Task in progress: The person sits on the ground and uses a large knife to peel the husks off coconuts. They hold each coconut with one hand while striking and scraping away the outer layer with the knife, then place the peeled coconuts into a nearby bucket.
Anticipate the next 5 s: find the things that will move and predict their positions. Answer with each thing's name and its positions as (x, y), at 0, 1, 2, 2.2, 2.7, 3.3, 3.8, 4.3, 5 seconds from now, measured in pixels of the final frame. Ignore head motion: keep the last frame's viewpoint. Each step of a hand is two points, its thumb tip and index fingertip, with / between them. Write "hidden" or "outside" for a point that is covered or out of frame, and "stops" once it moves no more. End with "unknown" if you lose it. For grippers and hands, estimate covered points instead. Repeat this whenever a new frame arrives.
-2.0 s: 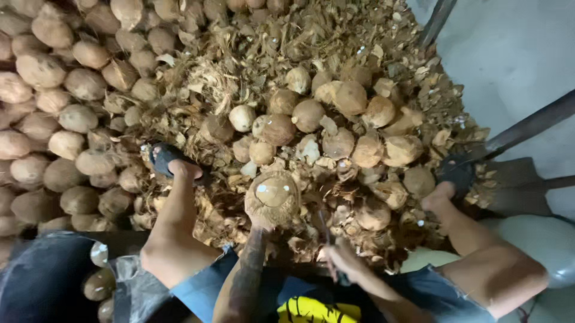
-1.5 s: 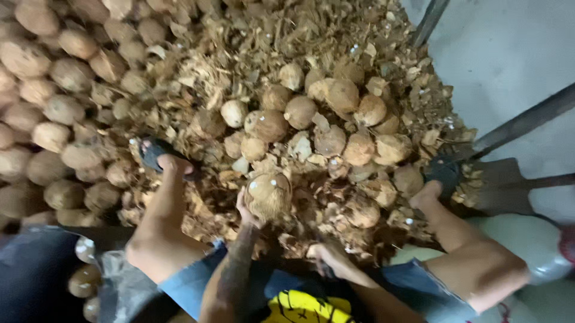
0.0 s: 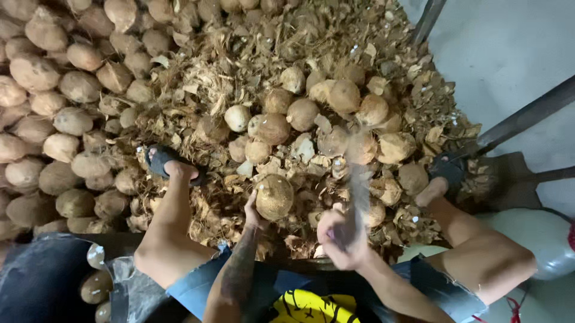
brown coconut with white spots: (274, 197) (270, 191) (266, 195) (265, 196) (267, 199) (271, 187) (260, 186) (273, 194) (269, 198)
large curved knife: (357, 193) (318, 216) (316, 241) (327, 212) (316, 223) (302, 217) (307, 213) (316, 226) (312, 227)
left hand: (255, 191)/(271, 185) (244, 189)/(264, 182) (245, 189)/(253, 176) (250, 217)/(240, 184) (236, 187)/(251, 176) (245, 187)/(260, 175) (229, 189)/(251, 174) (254, 186)/(267, 182) (249, 189)/(267, 186)
right hand: (323, 238)/(322, 241) (322, 246)/(323, 252) (319, 253)/(322, 248) (325, 242)/(328, 251) (322, 254)/(324, 254) (308, 252)/(313, 261) (310, 265)/(316, 278) (324, 254)/(324, 252) (320, 252)/(320, 248)

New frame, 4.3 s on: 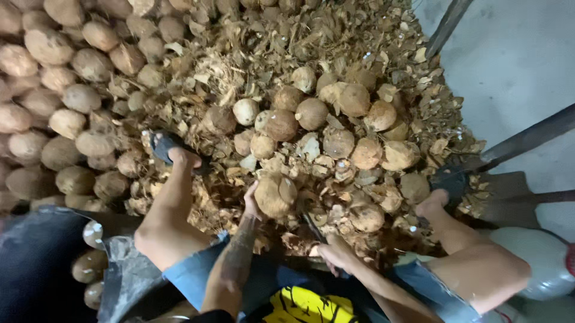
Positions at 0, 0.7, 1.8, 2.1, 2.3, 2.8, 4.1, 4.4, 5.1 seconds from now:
large curved knife: (314, 229) (311, 229) (337, 186) (307, 219) (337, 214) (318, 239) (321, 212) (302, 224) (300, 213)
left hand: (257, 183)/(270, 181) (252, 187)/(269, 185) (253, 181)/(270, 181) (264, 214)/(264, 186) (258, 213)/(250, 179) (251, 185)/(265, 181) (249, 183)/(269, 181) (248, 188)/(264, 183) (253, 182)/(270, 181)
right hand: (320, 258)/(321, 256) (316, 254)/(317, 250) (326, 239)/(334, 235) (322, 251)/(317, 246) (332, 241)/(333, 249) (318, 249)/(316, 234) (322, 247)/(325, 255) (311, 257)/(312, 258) (304, 249)/(313, 253)

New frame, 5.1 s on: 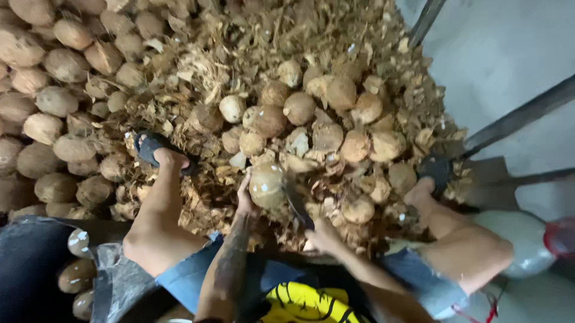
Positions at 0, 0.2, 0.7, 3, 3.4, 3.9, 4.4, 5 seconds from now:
large curved knife: (297, 205) (310, 203) (326, 221) (310, 238) (322, 238) (373, 267) (290, 211) (300, 220)
left hand: (250, 176)/(266, 175) (248, 178)/(266, 175) (242, 177)/(257, 173) (245, 178)/(261, 178) (242, 180)/(261, 176) (243, 184)/(263, 180) (238, 176)/(255, 169) (234, 178)/(253, 171)
right hand: (303, 241)/(312, 244) (314, 238)/(322, 254) (318, 234)/(322, 248) (304, 247)/(313, 246) (305, 241)/(308, 239) (348, 252)/(339, 265) (297, 251)/(301, 249) (293, 258)/(299, 270)

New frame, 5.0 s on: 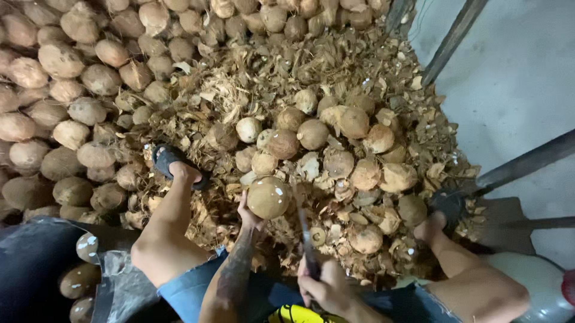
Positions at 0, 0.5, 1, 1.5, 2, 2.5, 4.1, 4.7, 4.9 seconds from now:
brown coconut with white spots: (269, 197) (278, 201) (273, 206) (275, 208) (272, 203) (281, 193) (276, 200) (272, 203) (270, 204)
large curved knife: (306, 238) (309, 233) (309, 227) (365, 207) (337, 230) (379, 188) (310, 234) (317, 266) (326, 225)
left hand: (243, 191)/(262, 185) (263, 196)/(276, 190) (261, 192)/(270, 191) (255, 191)/(274, 191) (243, 193)/(270, 188) (253, 186)/(273, 180) (255, 193)/(272, 189) (249, 194)/(267, 190) (246, 195)/(269, 190)
right hand: (297, 276)/(303, 289) (310, 265)/(315, 258) (317, 262)/(321, 266) (334, 254)/(345, 244) (331, 255)/(334, 260) (343, 239)/(348, 240) (315, 265)/(315, 273) (313, 266)/(313, 270) (319, 254)/(321, 260)

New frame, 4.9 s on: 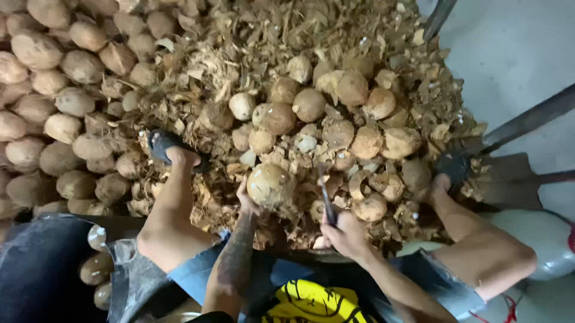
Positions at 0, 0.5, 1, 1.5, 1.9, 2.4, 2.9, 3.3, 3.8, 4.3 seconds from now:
brown coconut with white spots: (270, 185) (271, 188) (279, 188) (275, 189) (277, 195) (279, 196) (278, 192) (274, 189) (271, 191) (271, 184)
large curved knife: (327, 201) (325, 220) (331, 246) (308, 211) (384, 214) (341, 188) (328, 208) (309, 218) (395, 257) (320, 194)
left hand: (245, 178)/(268, 171) (239, 182)/(267, 173) (256, 181)/(272, 174) (256, 182)/(274, 178) (259, 181)/(277, 183) (258, 180)/(279, 179) (256, 183)/(278, 179) (254, 183)/(272, 176) (253, 185)/(267, 180) (252, 179)/(265, 174)
right hand: (322, 230)/(324, 236) (321, 240)/(323, 236) (322, 239)/(325, 240) (316, 235)/(317, 241) (329, 233)/(336, 236) (332, 235)/(335, 243) (329, 240)/(328, 225) (312, 243)/(319, 250) (326, 240)/(327, 239) (313, 242)/(314, 240)

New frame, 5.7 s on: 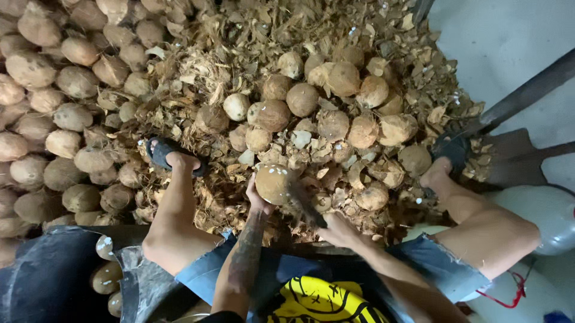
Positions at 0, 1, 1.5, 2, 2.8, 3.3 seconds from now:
large curved knife: (305, 205) (323, 214) (310, 205) (298, 211) (315, 202) (315, 201)
left hand: (254, 176)/(269, 172) (266, 173)/(281, 172) (267, 171)/(280, 170) (267, 168)/(276, 170) (265, 173)/(280, 174) (256, 173)/(274, 172)
right hand: (317, 240)/(323, 236) (317, 234)/(327, 226) (323, 238)/(325, 221) (320, 235)/(324, 224) (325, 233)/(332, 234) (322, 233)/(328, 234)

